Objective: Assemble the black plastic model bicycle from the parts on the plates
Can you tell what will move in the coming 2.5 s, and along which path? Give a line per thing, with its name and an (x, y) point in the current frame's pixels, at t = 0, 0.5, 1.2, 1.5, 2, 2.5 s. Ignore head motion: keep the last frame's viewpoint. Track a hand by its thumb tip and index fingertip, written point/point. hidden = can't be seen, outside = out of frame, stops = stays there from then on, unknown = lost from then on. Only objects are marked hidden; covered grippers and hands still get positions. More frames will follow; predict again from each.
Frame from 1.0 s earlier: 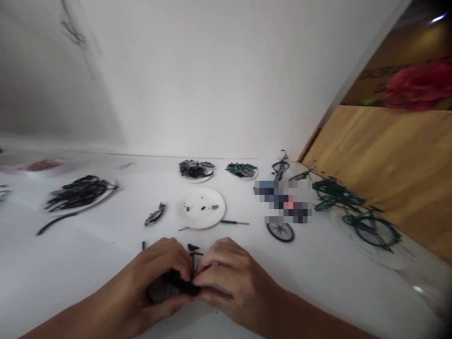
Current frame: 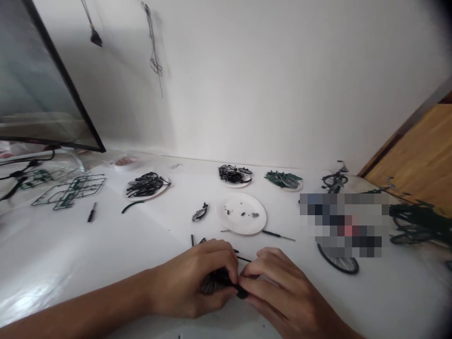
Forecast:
left hand: (231, 295)/(238, 287) (232, 294)/(240, 288) (233, 287)/(247, 290) (235, 295)/(248, 295) (239, 294)/(244, 294) (235, 289)/(243, 298)
right hand: (249, 288)/(240, 288) (250, 289)/(243, 284) (248, 291)/(249, 284) (247, 293)/(248, 286) (248, 288)/(245, 284) (263, 271)/(255, 270)

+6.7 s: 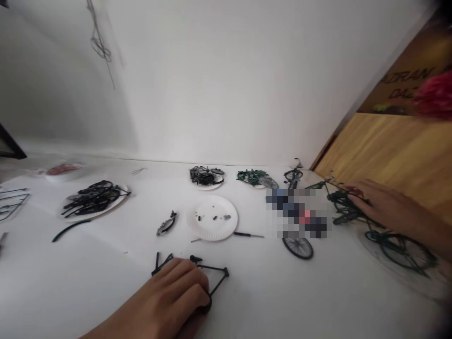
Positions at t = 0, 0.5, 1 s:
green model bicycle without front wheel: (345, 198) (348, 198) (350, 182)
right hand: (348, 197)/(342, 192) (350, 190)/(350, 185) (357, 175)/(358, 171)

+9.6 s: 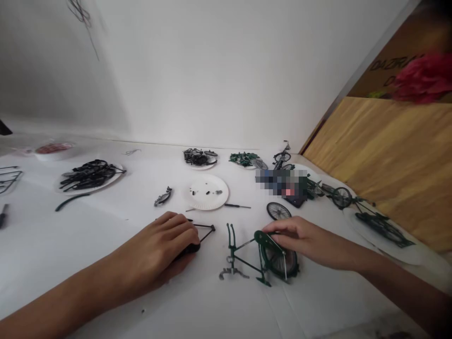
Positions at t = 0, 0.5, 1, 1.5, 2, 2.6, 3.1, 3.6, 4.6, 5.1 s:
green model bicycle without front wheel: (264, 254) (257, 248) (257, 248) (257, 248) (269, 245) (265, 249) stops
small black screwdriver: (237, 206) (237, 206) (237, 206) (245, 199) (282, 217) (270, 222) stops
left hand: (194, 249)/(199, 249) (192, 249)/(201, 243) (180, 235)/(188, 212) (155, 205)/(162, 193) (280, 311)/(266, 242) (268, 287)/(258, 241) (265, 285)/(257, 243) stops
right hand: (269, 236)/(259, 237) (247, 199)/(240, 195) (249, 203)/(242, 198) (246, 199)/(238, 199) (279, 215)/(274, 210) (271, 221)/(263, 214) (274, 222)/(266, 216) (274, 222)/(265, 214) (274, 221)/(264, 213) (271, 221)/(264, 218)

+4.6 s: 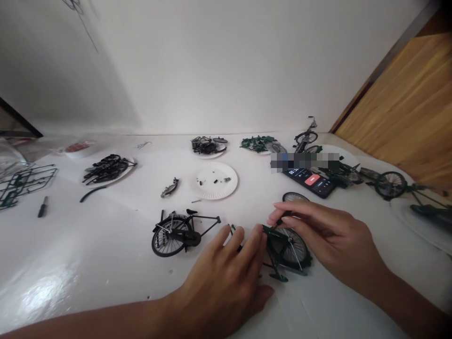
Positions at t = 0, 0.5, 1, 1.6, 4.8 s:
small black screwdriver: (280, 221) (280, 222) (281, 221) (280, 219) (263, 199)

